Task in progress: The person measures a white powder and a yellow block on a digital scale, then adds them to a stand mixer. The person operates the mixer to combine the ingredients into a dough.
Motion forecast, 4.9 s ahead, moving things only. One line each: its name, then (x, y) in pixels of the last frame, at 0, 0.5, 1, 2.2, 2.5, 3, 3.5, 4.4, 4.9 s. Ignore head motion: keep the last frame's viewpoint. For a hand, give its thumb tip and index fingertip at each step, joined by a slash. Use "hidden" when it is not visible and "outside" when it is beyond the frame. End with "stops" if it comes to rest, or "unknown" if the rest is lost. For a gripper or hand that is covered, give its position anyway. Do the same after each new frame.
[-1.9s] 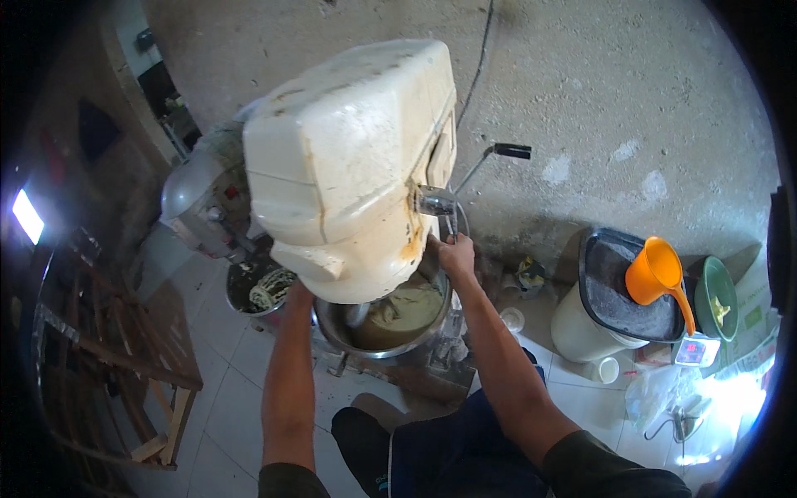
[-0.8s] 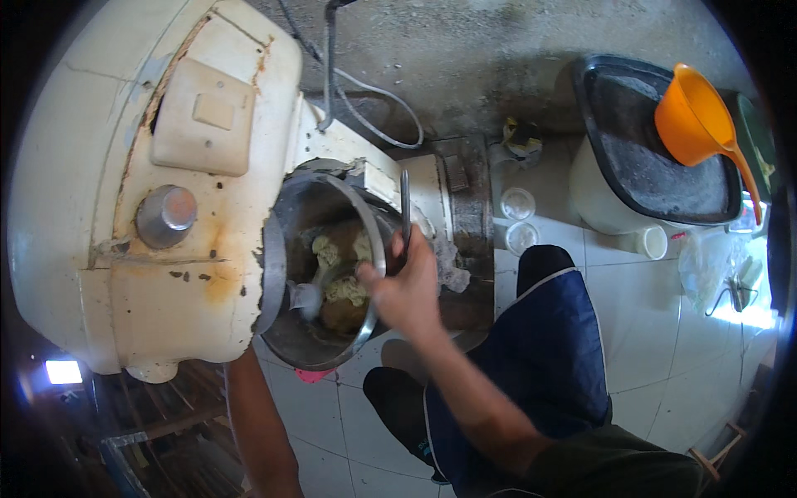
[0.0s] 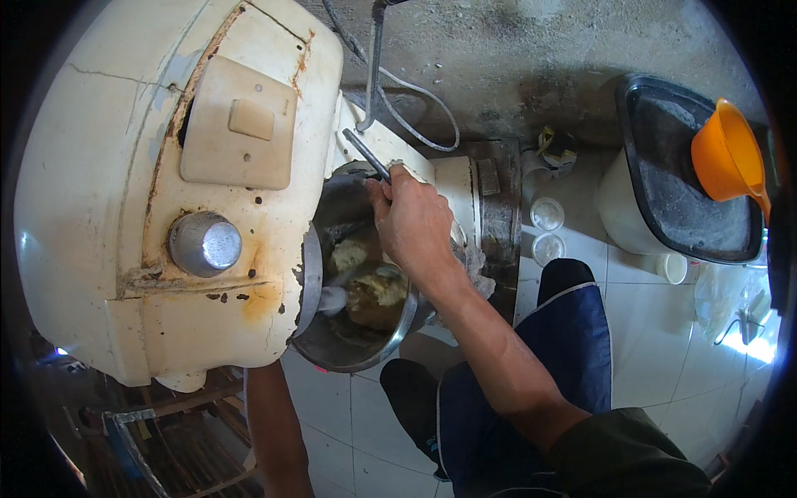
steel mixing bowl with dough: (356, 276) (355, 269) (353, 262) (380, 278) stops
short metal rod: (370, 157) (361, 153) (368, 151) (396, 142) stops
left hand: (262, 286)/(251, 262) (280, 306)/(265, 279) (287, 314)/(268, 286) (278, 263)/(289, 258) (268, 271)/(289, 269) stops
right hand: (372, 190)/(392, 191) (369, 185)/(384, 189) (371, 182)/(387, 186) (383, 168)/(411, 173) (394, 163)/(419, 166) (390, 164)/(416, 163) (391, 164)/(416, 162) (391, 165)/(416, 167) (391, 165)/(415, 169)

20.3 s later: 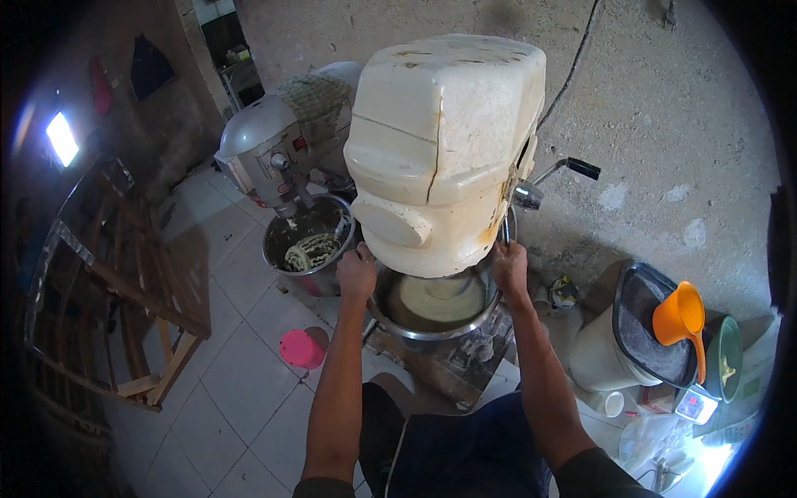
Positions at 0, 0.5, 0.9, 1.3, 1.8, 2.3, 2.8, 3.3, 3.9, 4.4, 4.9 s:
short metal rod: (506, 232) (506, 232) (503, 232) (505, 229) (505, 230) (570, 198) (546, 161) (535, 162) stops
right hand: (494, 244)/(498, 248) (492, 243)/(497, 249) (493, 245)/(497, 248) (492, 244)/(496, 246) (493, 244)/(498, 248) (551, 195)/(532, 199) (538, 175)/(527, 188) (539, 182)/(527, 184) (544, 183)/(528, 198) stops

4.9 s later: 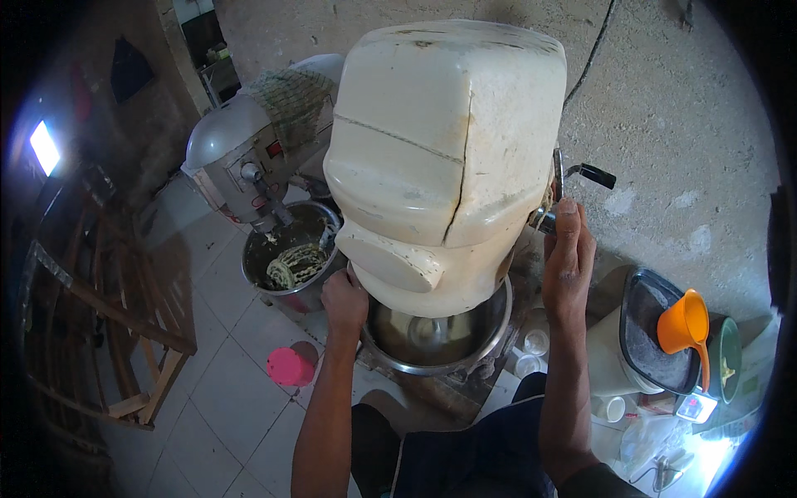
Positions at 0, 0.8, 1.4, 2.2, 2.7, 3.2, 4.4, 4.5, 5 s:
steel mixing bowl with dough: (435, 334) (424, 314) (428, 314) (424, 307) (425, 317) stops
short metal rod: (558, 178) (571, 223) (620, 264) (570, 237) (508, 241) (501, 255) stops
chrome mixer speed knob: (544, 222) (530, 212) (537, 212) (548, 216) stops
right hand: (568, 203)/(546, 213) (589, 226)/(576, 231) (559, 260)/(578, 265) (540, 238)/(544, 214) (494, 254)/(503, 257) stops

